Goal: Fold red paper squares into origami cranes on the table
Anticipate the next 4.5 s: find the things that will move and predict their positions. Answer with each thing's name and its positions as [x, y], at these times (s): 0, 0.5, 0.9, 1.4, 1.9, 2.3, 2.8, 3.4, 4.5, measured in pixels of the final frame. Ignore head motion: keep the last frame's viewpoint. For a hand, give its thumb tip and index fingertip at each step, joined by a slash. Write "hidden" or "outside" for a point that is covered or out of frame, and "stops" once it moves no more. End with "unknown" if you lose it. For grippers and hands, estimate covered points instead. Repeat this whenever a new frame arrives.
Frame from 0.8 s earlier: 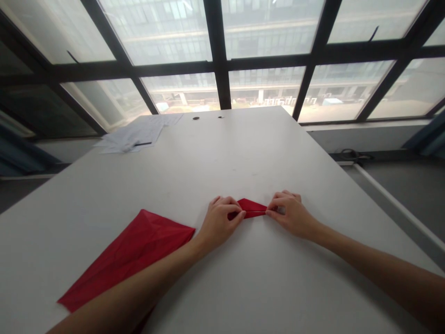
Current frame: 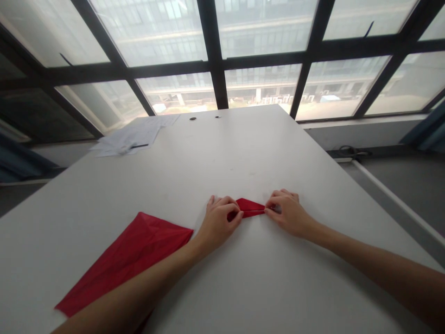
left hand: [242, 212]/[240, 219] [242, 212]/[239, 217] [242, 212]/[239, 217] [241, 212]/[239, 217] [241, 212]/[239, 217] [241, 211]/[240, 215] [242, 216]/[244, 217] [241, 225]/[244, 221] [241, 210]/[241, 214]
right hand: [267, 209]/[266, 214] [268, 208]/[270, 212] [269, 208]/[271, 211] [272, 207]/[273, 212] [272, 208]/[273, 211] [271, 208]/[273, 211] [272, 208]/[273, 212] [261, 222]/[254, 206] [262, 207]/[262, 211]

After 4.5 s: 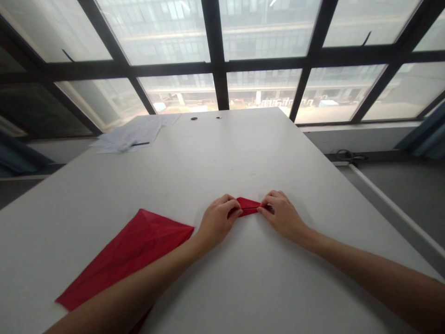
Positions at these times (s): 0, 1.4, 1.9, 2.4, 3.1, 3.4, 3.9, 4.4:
left hand: [240, 209]/[241, 214] [242, 215]/[248, 214] [241, 215]/[248, 213] [242, 215]/[247, 213] [242, 215]/[248, 213] [240, 221]/[250, 212] [231, 237]/[228, 215] [251, 242]/[249, 212]
right hand: [261, 207]/[261, 211] [265, 204]/[264, 203] [270, 202]/[268, 197] [255, 233]/[247, 210] [262, 233]/[261, 202] [255, 238]/[250, 207] [254, 238]/[250, 207] [252, 238]/[251, 211]

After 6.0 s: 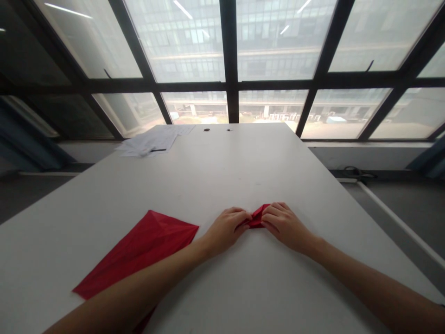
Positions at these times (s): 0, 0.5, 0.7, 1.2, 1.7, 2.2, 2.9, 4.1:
left hand: [248, 225]/[254, 221] [252, 229]/[261, 223] [252, 231]/[255, 222] [251, 243]/[250, 223] [237, 243]/[235, 235] [247, 232]/[249, 233] [244, 226]/[252, 224] [248, 225]/[256, 217]
right hand: [262, 223]/[263, 226] [261, 229]/[255, 221] [261, 232]/[255, 222] [259, 236]/[255, 221] [260, 236]/[255, 221] [264, 230]/[258, 225] [267, 226]/[267, 229] [265, 217]/[266, 218]

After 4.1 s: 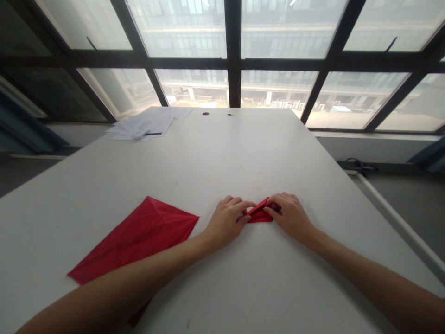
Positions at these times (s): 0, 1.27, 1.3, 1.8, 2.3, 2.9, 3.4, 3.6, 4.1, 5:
left hand: [248, 216]/[257, 207] [252, 225]/[260, 216] [252, 225]/[260, 216] [249, 219]/[257, 210] [240, 213]/[245, 214] [243, 214]/[242, 217] [244, 211]/[242, 217] [244, 212]/[243, 216] [239, 216]/[252, 211] [233, 225]/[241, 220]
right hand: [267, 208]/[268, 209] [275, 207]/[278, 211] [276, 207]/[278, 210] [264, 216]/[255, 208] [265, 217]/[257, 208] [266, 217]/[257, 208] [264, 209]/[264, 210] [264, 210]/[266, 214] stops

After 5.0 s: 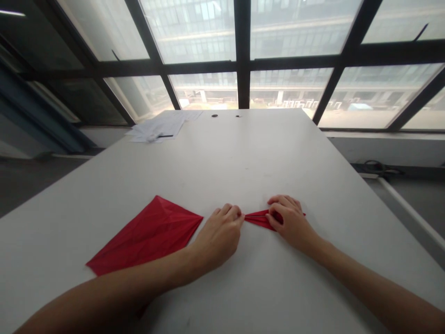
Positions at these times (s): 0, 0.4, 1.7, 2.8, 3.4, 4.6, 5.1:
small folded red origami paper: [266, 219] [266, 220] [267, 219] [275, 218] [273, 218] [283, 220] [274, 230]
left hand: [236, 228]/[245, 222] [243, 214]/[243, 217] [268, 250]/[266, 213] [268, 255]/[263, 217] [265, 248]/[261, 216] [258, 214]/[259, 197] [262, 218]/[260, 218]
right hand: [269, 213]/[271, 219] [269, 214]/[271, 219] [269, 214]/[270, 217] [284, 212]/[277, 194] [274, 242]/[269, 210] [286, 226]/[281, 219] [273, 235]/[269, 226]

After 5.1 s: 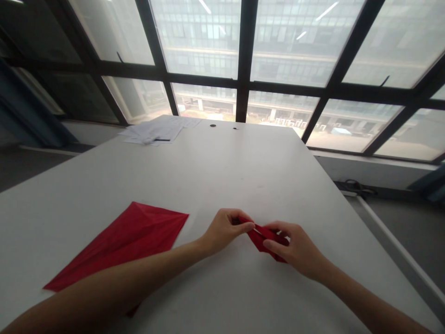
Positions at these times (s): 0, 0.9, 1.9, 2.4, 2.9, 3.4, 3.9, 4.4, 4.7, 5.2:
small folded red origami paper: [266, 238] [263, 236] [257, 237] [252, 230] [251, 226] stops
left hand: [256, 226]/[253, 227] [259, 253]/[266, 234] [245, 246]/[264, 236] [252, 241]/[251, 237] [251, 229]/[251, 233] [250, 226]/[248, 230] [249, 225]/[248, 229] [247, 229]/[254, 234] stops
right hand: [265, 243]/[262, 235] [263, 249]/[260, 240] [270, 244]/[259, 238] [269, 238]/[264, 237] [267, 230]/[267, 235] [269, 227]/[270, 231] [271, 225]/[272, 231] [275, 225]/[274, 223] [287, 222]/[281, 216] [259, 258]/[260, 225]

